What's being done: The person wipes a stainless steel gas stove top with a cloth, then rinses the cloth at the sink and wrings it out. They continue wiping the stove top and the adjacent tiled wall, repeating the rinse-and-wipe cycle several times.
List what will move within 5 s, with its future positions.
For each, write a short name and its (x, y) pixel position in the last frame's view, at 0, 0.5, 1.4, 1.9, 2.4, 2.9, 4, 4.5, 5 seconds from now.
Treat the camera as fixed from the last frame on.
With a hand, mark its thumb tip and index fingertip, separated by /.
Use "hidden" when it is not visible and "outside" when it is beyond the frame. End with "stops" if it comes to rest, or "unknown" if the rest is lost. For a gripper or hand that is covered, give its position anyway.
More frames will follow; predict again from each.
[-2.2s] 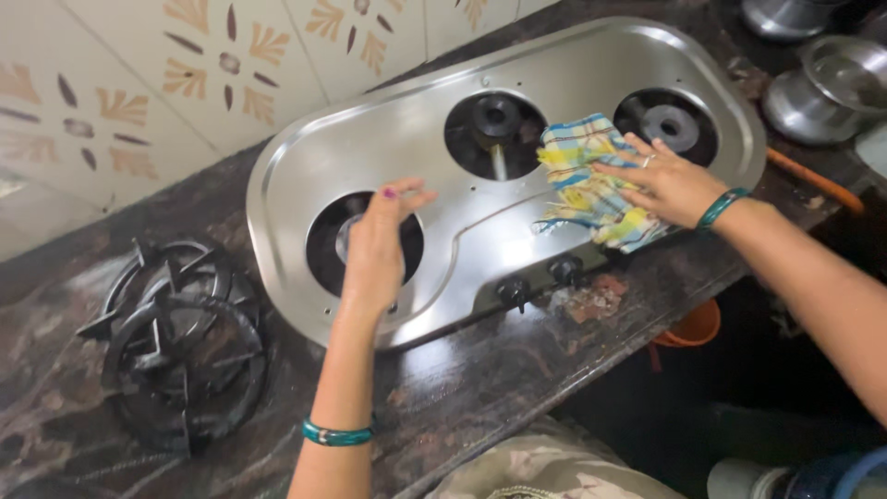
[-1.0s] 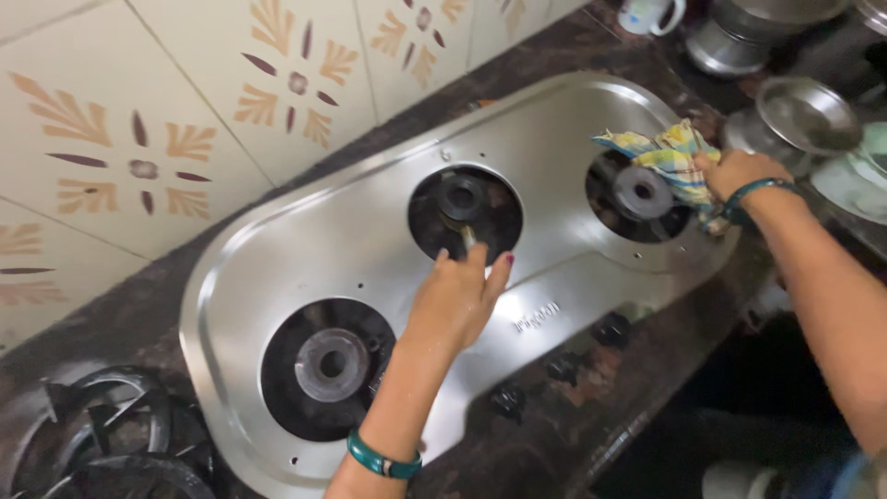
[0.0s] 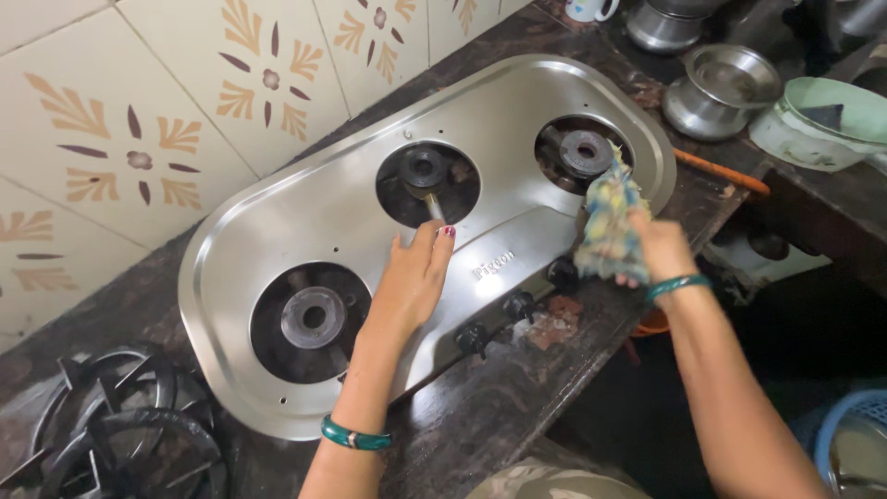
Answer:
yellow and blue checked cloth: (611, 225) (605, 79) (224, 242) (371, 205) (400, 280) (595, 205) (555, 360) (511, 363) (481, 220)
left hand: (446, 234)/(445, 226) (420, 242)/(420, 230) (178, 290)/(219, 260) (154, 423)/(208, 372) (276, 354)/(315, 321) (268, 399)/(309, 363) (376, 327)/(404, 309) (365, 321)/(396, 306) (302, 364)/(339, 332)
right hand: (636, 206)/(615, 235) (613, 70)/(627, 75) (216, 277)/(200, 261) (377, 256)/(372, 234) (448, 325)/(429, 305) (600, 238)/(591, 223) (548, 346)/(540, 321) (522, 368)/(499, 339) (483, 237)/(492, 209)

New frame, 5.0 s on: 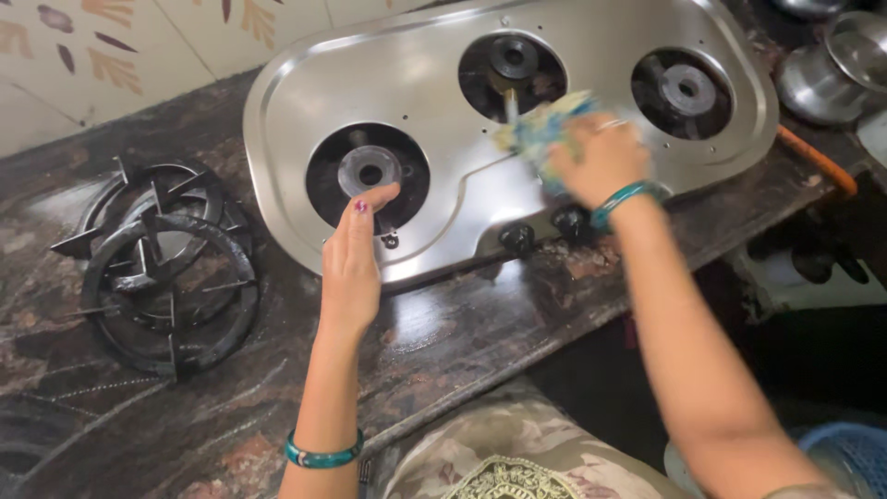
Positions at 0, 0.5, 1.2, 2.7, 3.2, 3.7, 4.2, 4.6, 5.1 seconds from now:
yellow and blue checked cloth: (550, 134) (437, 251) (261, 211) (294, 166) (409, 258) (644, 157) (642, 190) (547, 299) (547, 306)
left hand: (358, 204)/(392, 193) (258, 258)/(274, 243) (244, 288)/(269, 270) (193, 265)/(221, 238) (260, 246)/(292, 226) (351, 249)/(372, 237) (434, 313)/(439, 301) (410, 299)/(393, 263) (350, 297)/(345, 274)
right hand: (548, 152)/(565, 126) (461, 284)/(453, 244) (270, 242)/(254, 180) (273, 209)/(262, 184) (451, 280)/(384, 275) (667, 176)/(659, 137) (620, 227)/(650, 203) (543, 282)/(554, 273) (549, 341)/(552, 309)

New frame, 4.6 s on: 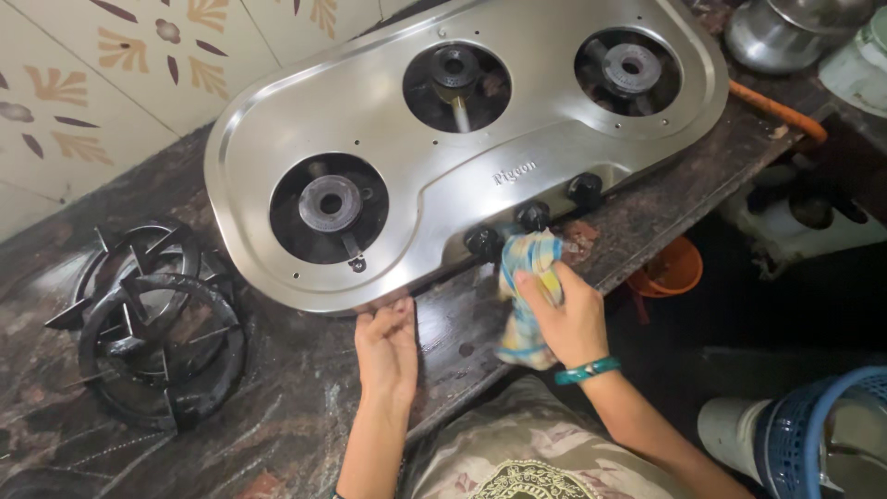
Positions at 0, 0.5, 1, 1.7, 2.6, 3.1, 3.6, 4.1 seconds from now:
yellow and blue checked cloth: (529, 294) (531, 300) (555, 239) (416, 300) hidden hidden hidden (400, 294)
stainless steel three-burner gas stove: (471, 143) (473, 142) (476, 122) (467, 86) outside outside outside (451, 22)
left hand: (398, 315)/(376, 283) (340, 322)/(332, 300) (264, 292)/(304, 274) (251, 238)/(261, 244) outside outside outside (244, 74)/(206, 91)
right hand: (522, 278)/(533, 267) (538, 335)/(538, 302) (472, 251)/(485, 241) (363, 340)/(342, 303) (332, 129)/(337, 114) (247, 93)/(246, 72) (496, 51)/(509, 30) (407, 313)/(386, 286)

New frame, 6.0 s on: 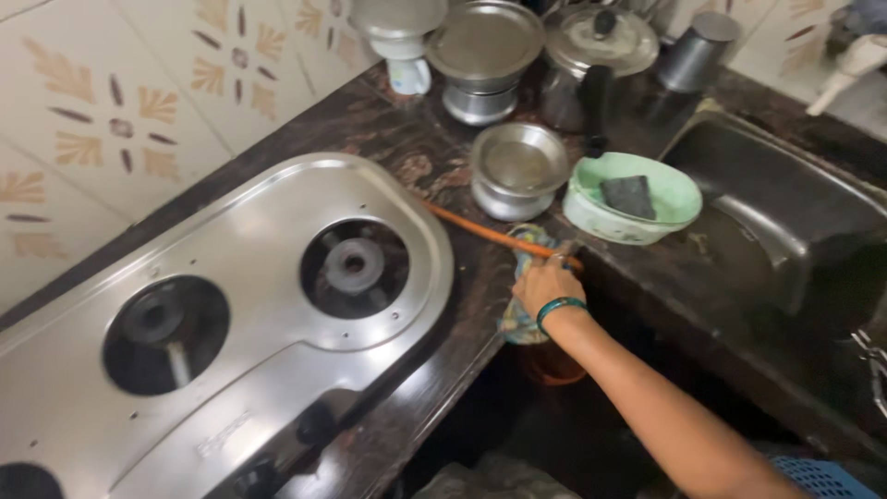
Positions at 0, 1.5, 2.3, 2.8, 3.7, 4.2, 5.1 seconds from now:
yellow and blue checked cloth: (531, 284) (806, 258) (771, 254) (776, 248) (776, 222) (785, 233) (787, 208)
left hand: (177, 445)/(135, 450) (814, 248)/(798, 224) (799, 233)/(793, 227) (800, 227)/(812, 227) (845, 162)/(827, 177) (811, 214)/(805, 209) (836, 160)/(840, 160)
right hand: (521, 281)/(544, 258) (831, 263)/(843, 252) outside (808, 224)/(811, 213) (751, 255)/(752, 257) (797, 227)/(790, 223) (746, 240)/(769, 239)

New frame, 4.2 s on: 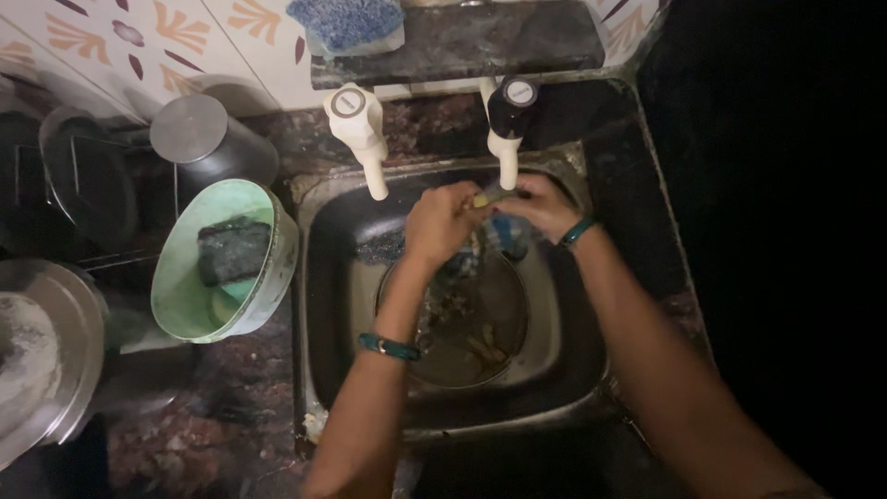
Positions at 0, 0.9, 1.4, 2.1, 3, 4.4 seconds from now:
yellow and blue checked cloth: (488, 229) (469, 202) (492, 226) (502, 239) (518, 277) (536, 330)
left hand: (489, 212)/(482, 203) (456, 168)/(459, 163) (446, 260)/(450, 234) (500, 227)/(498, 226) (527, 286)/(530, 283) (556, 341)/(571, 350)
right hand: (494, 204)/(488, 196) (470, 235)/(490, 199) (511, 189)/(505, 153) (537, 203)/(547, 126) (503, 224)/(474, 210) (601, 234)/(557, 244)

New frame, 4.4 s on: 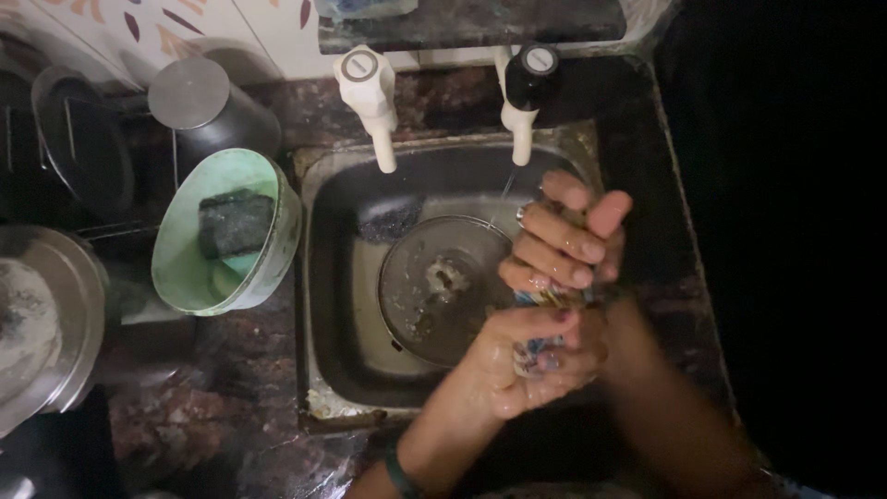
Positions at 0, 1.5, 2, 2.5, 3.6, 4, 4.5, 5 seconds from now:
yellow and blue checked cloth: (552, 305) (459, 264) (390, 374) outside hidden outside hidden hidden
black tap knob: (532, 75) (531, 57) (543, 14) hidden hidden hidden hidden hidden
left hand: (569, 318)/(584, 326) (477, 295)/(432, 273) (420, 396)/(372, 361) outside unknown
right hand: (624, 207)/(581, 215) (507, 71)/(519, 26) (521, 30)/(541, 4) unknown

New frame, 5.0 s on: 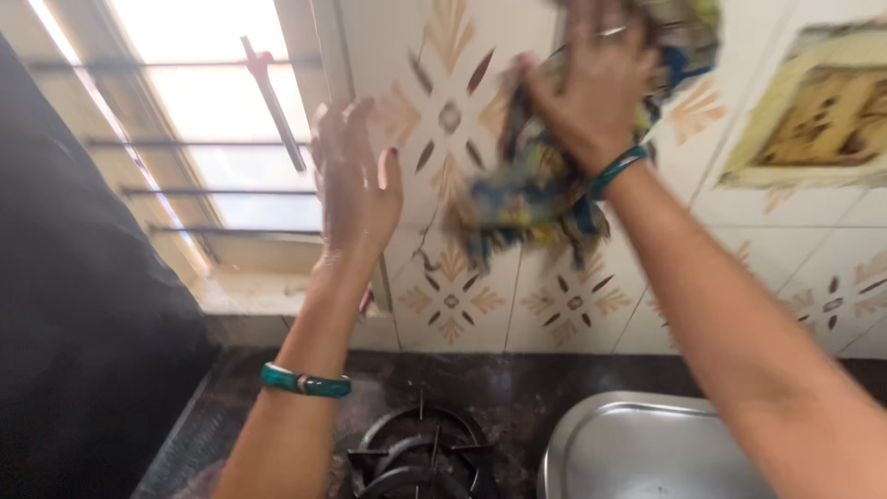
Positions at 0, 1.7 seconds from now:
left hand: (391, 153)/(368, 99) (412, 226)/(375, 205)

